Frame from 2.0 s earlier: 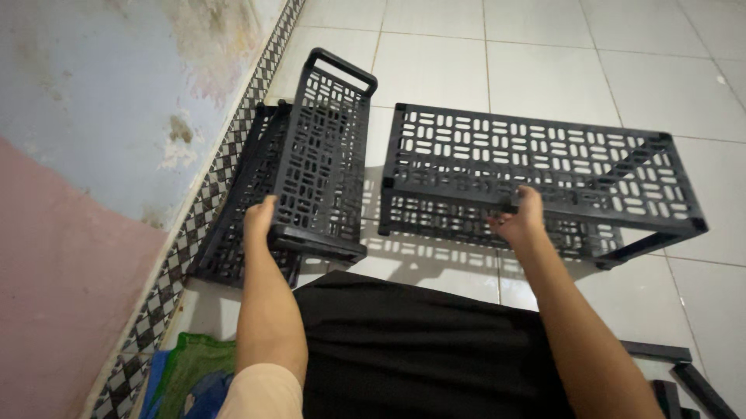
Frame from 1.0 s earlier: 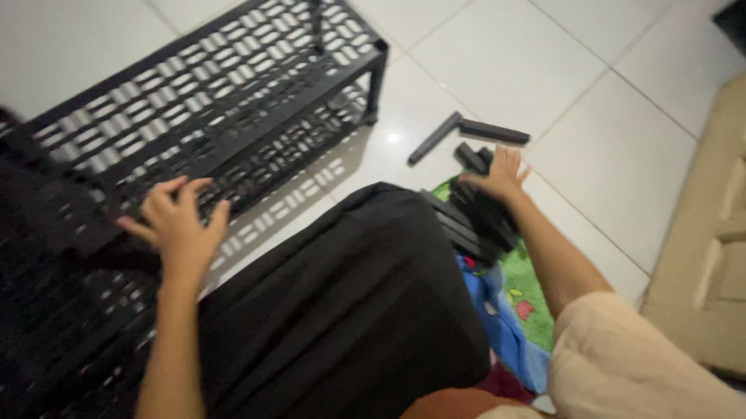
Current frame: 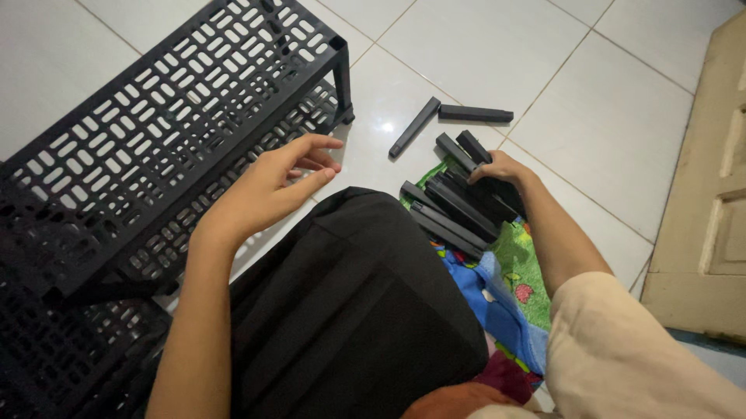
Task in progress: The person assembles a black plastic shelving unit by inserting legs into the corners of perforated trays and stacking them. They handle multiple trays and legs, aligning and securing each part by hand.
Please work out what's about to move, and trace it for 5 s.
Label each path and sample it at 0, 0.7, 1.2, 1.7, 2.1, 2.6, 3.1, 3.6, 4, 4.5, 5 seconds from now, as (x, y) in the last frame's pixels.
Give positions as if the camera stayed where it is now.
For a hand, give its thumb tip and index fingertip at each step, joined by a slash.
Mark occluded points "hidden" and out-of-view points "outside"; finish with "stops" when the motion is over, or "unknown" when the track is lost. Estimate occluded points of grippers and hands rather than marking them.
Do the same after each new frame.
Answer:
black square plastic leg: hidden hidden (95, 99) (106, 94) (96, 132) (31, 164) (2, 197) (44, 330) (67, 243) (9, 129) (0, 152)
black square plastic leg: hidden hidden (120, 220) (165, 202) (194, 236) (55, 334) (20, 360) outside stops
left hand: (328, 174)/(339, 148) (138, 166)/(147, 135) outside outside outside outside outside outside outside outside outside
right hand: (473, 181)/(474, 169) outside (94, 142)/(120, 99) (131, 147)/(125, 89) (150, 184)/(137, 125) (32, 218)/(45, 152) (38, 231)/(40, 199) (101, 353)/(30, 301) (112, 279)/(64, 221) (3, 154)/(14, 138) outside/(4, 158)

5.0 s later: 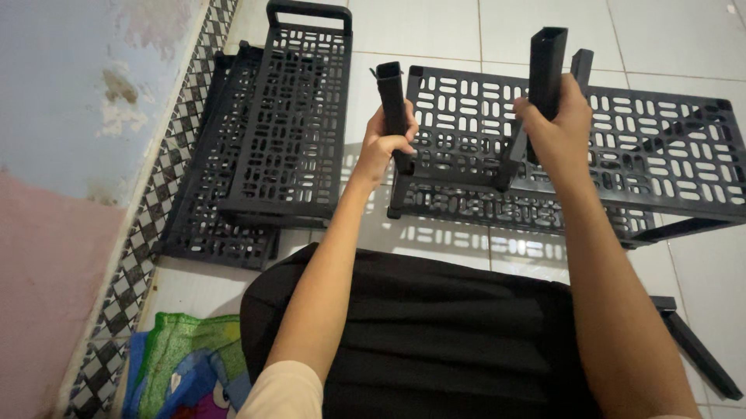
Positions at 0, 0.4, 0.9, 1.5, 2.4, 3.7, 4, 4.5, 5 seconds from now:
black square plastic leg: (395, 116) (399, 119) (412, 119) (439, 121) (439, 124) (421, 164) (394, 190) stops
black square plastic leg: (543, 93) (541, 94) (567, 82) outside outside (574, 16) (552, 76) (516, 95) (480, 100)
left hand: (408, 146)/(410, 116) (410, 154)/(412, 125) (440, 119)/(431, 100) (457, 106)/(448, 125) (456, 116)/(449, 129) (455, 170)/(452, 170) (365, 157)/(448, 135) (438, 177)/(411, 192) (446, 145)/(445, 124)
right hand: (520, 101)/(535, 96) (517, 103)/(536, 100) (535, 83)/(547, 83) outside/(595, 12) outside/(503, 9) outside/(552, 7) (554, 60)/(545, 56) (508, 96)/(516, 76) (463, 111)/(482, 89)

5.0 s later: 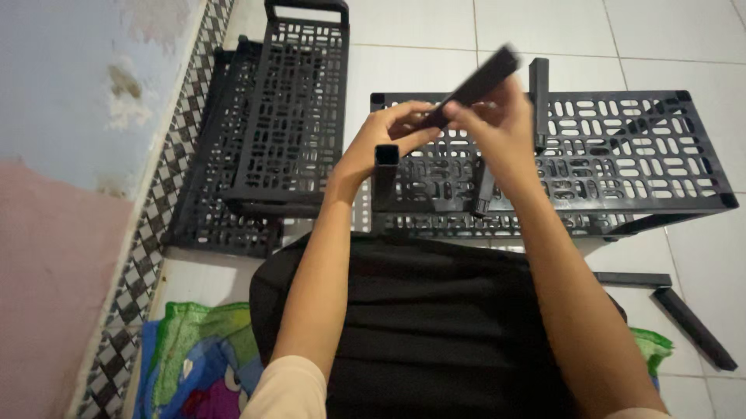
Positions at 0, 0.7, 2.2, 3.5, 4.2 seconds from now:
black perforated shelving unit: (545, 151) (545, 151) (545, 151) (545, 152) (540, 112)
black square plastic leg: (384, 179) (384, 179) (384, 179) (380, 181) (383, 22)
black square plastic leg: (469, 93) (373, 40) (382, 67) (397, 66) outside
black square plastic leg: (485, 184) (492, 163) outside (629, 148) (631, 168)
left hand: (437, 138)/(436, 118) (401, 11)/(392, 24) (405, 43)/(402, 59) (484, 213)/(494, 162) (495, 108)/(485, 75)
right hand: (451, 104)/(470, 82) (480, 156)/(506, 143) outside (606, 164)/(616, 139) (597, 173)/(598, 169)

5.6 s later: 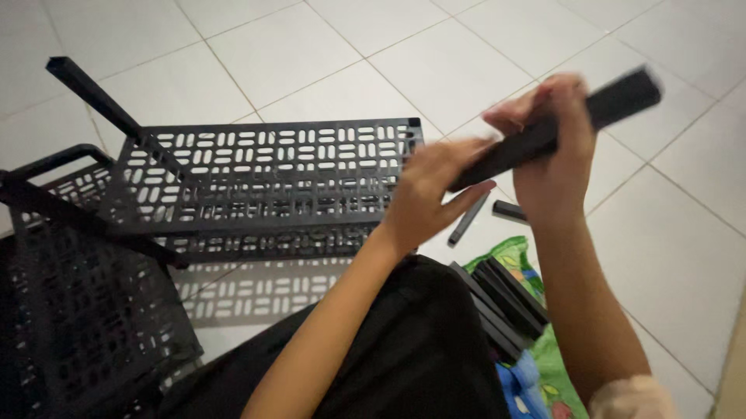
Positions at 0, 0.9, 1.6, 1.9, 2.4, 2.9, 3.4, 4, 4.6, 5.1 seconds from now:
black square plastic leg: hidden (461, 189) (455, 182) (458, 185) (454, 194) (447, 214) stops
black square plastic leg: (554, 130) (540, 83) (516, 80) (530, 88) (514, 104) (422, 110) (420, 104) (426, 114) (433, 118) (430, 121)
black square plastic leg: (469, 218) (469, 218) (469, 218) (469, 218) (469, 218) (469, 218) (472, 215) (486, 173) outside outside
left hand: (484, 189)/(471, 137) (479, 176)/(470, 188) (473, 173)/(462, 184) (477, 173)/(465, 186) (473, 185)/(462, 178) (448, 109)/(440, 109) (440, 81)/(435, 106) (440, 98)/(437, 111) (444, 108)/(440, 118) (441, 108)/(435, 120)
right hand: (571, 103)/(553, 97) (521, 27)/(540, 73) (479, 79)/(507, 102) (485, 66)/(518, 93) (524, 82)/(521, 88) (516, 162)/(501, 161) (452, 243)/(455, 228) (481, 171)/(484, 172) outside outside

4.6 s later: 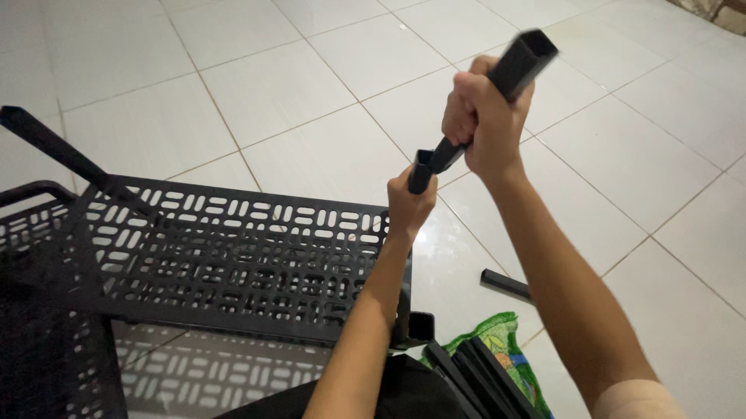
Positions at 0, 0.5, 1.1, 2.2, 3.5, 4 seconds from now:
black perforated shelving unit: (239, 256) (239, 256) (239, 256) (203, 302) outside outside
black perforated tray with handles: (41, 320) (41, 320) (41, 320) (41, 320) outside outside
black square plastic leg: (52, 144) (52, 144) (52, 144) outside outside outside
black square plastic leg: (415, 331) (415, 331) (415, 331) (386, 311) (341, 396) (341, 396)
black square plastic leg: (420, 180) (417, 181) (420, 177) (354, 156) (312, 221) (312, 221)
black square plastic leg: (490, 99) (512, 68) (473, 108) (445, 278) hidden hidden
left hand: (432, 173)/(427, 182) (429, 170)/(422, 181) (397, 206)/(378, 176) (193, 348)/(165, 323) outside outside
right hand: (469, 58)/(486, 97) (454, 35)/(459, 71) (436, 71)/(448, 88) (430, 256)/(441, 252) outside outside

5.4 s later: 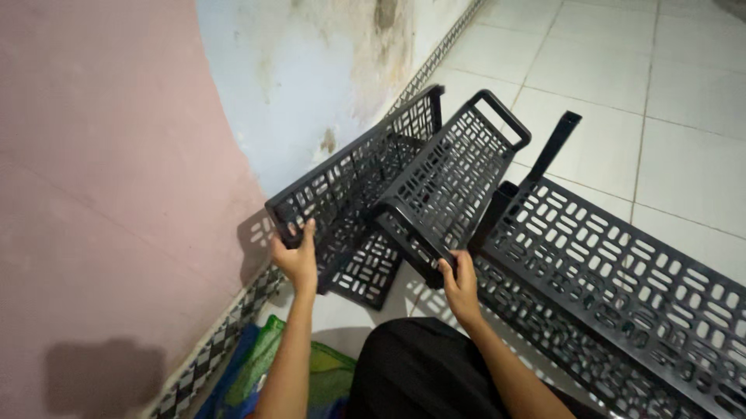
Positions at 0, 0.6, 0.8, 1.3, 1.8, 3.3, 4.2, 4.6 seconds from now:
black perforated tray with handles: (452, 184) (440, 203) (433, 203) (489, 206) (489, 206) (489, 206) (489, 206) hidden
flat black perforated tray: (356, 175) (358, 103) (397, 86) (561, 47) outside (728, 220) (667, 198) (639, 212)
black square plastic leg: (494, 215) (494, 215) (494, 215) (494, 215) hidden (506, 230) (521, 234) (591, 252)
left hand: (310, 222)/(294, 231) (266, 193)/(252, 211) (299, 180)/(281, 200) (430, 123)/(406, 134) (575, 171)/(552, 151) (519, 209)/(519, 191) (521, 193)/(507, 190) (598, 236)/(586, 226)
right hand: (441, 260)/(445, 257) (425, 272)/(433, 264) (420, 273)/(427, 265) (463, 229)/(453, 227) outside (733, 280)/(742, 265) outside outside

